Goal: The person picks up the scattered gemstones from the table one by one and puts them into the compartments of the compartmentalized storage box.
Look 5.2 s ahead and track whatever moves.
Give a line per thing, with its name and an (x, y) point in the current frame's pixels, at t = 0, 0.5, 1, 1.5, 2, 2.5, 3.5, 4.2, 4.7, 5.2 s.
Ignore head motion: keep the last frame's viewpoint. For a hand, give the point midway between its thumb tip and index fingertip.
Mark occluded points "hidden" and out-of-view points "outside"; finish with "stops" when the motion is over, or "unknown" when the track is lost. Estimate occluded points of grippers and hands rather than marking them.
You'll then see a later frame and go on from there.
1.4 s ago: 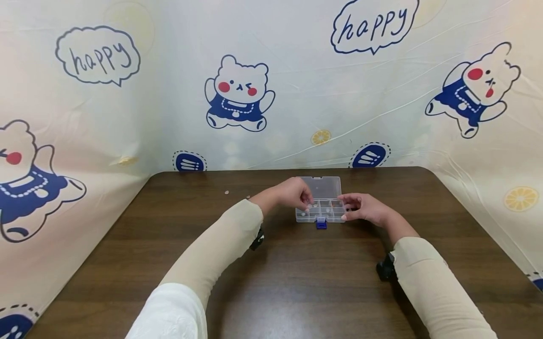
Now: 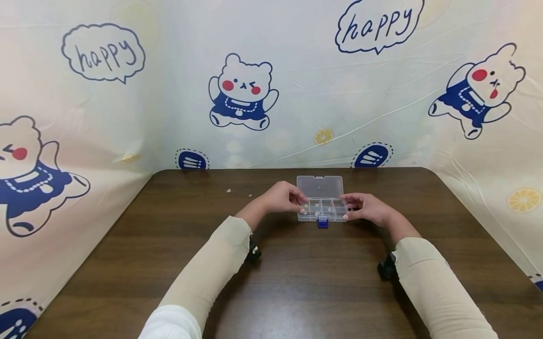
left hand: (298, 208) (290, 208) (280, 206) (270, 204) (260, 201) (248, 199) (233, 196) (223, 196) stops

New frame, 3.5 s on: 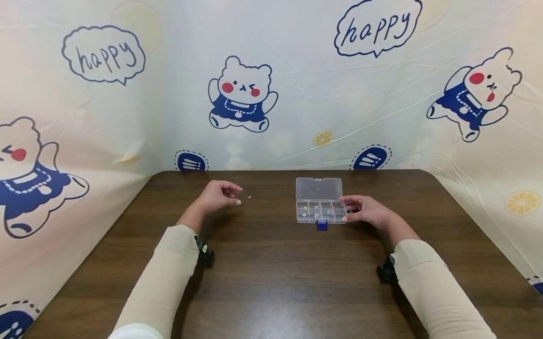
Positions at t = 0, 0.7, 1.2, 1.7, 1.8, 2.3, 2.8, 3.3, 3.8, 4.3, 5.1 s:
small pale pink gemstone: (228, 192) (228, 192) (228, 192) (227, 195) (227, 195) (229, 196) (231, 196) (234, 198) (242, 197) (250, 198) (267, 203)
left hand: (233, 197) (223, 197) (220, 195) (221, 195) (221, 195) (221, 197) (223, 197) (227, 198) (236, 198) (244, 198) (261, 202)

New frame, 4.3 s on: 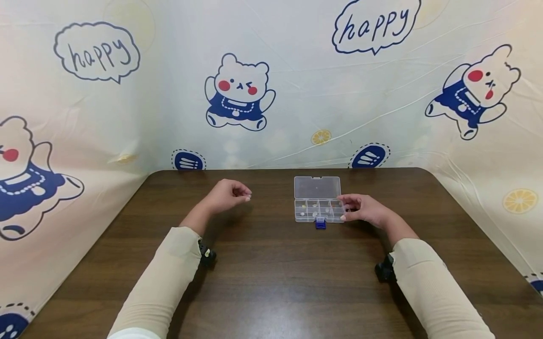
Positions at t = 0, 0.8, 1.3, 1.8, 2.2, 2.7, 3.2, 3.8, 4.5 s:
small pale pink gemstone: (248, 198) (264, 202) (277, 204) (291, 204) (304, 204) (316, 208) (322, 209) hidden hidden
left hand: (242, 198) (258, 202) (271, 205) (285, 205) (298, 205) (310, 208) (316, 211) (313, 207) (299, 201)

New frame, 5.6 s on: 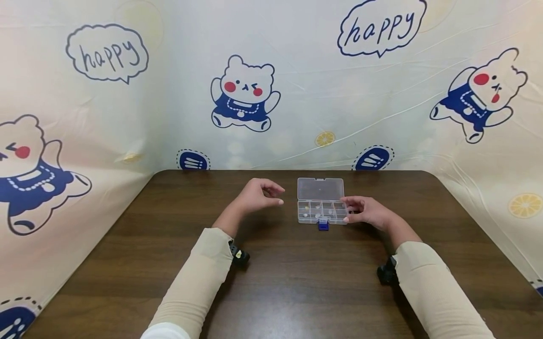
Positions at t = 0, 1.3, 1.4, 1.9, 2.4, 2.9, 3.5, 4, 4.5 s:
small clear gemstone: (251, 197) (251, 197) (251, 197) (251, 197) (252, 197) (253, 197) (254, 197) (259, 198) (264, 201)
left hand: (275, 198) (245, 195) (244, 196) (244, 197) (245, 197) (245, 198) (245, 197) (252, 198) (257, 200)

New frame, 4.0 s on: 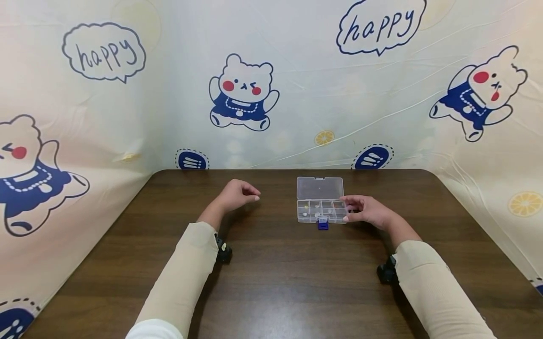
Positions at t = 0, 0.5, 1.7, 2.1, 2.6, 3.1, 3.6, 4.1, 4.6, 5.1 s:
small clear gemstone: (258, 198) (263, 200) (281, 205) (290, 206) (299, 208) (307, 209) (318, 211) (328, 211) hidden hidden
left hand: (251, 197) (257, 200) (275, 205) (283, 207) (292, 210) (300, 210) (310, 212) (320, 211) (329, 212) (329, 210)

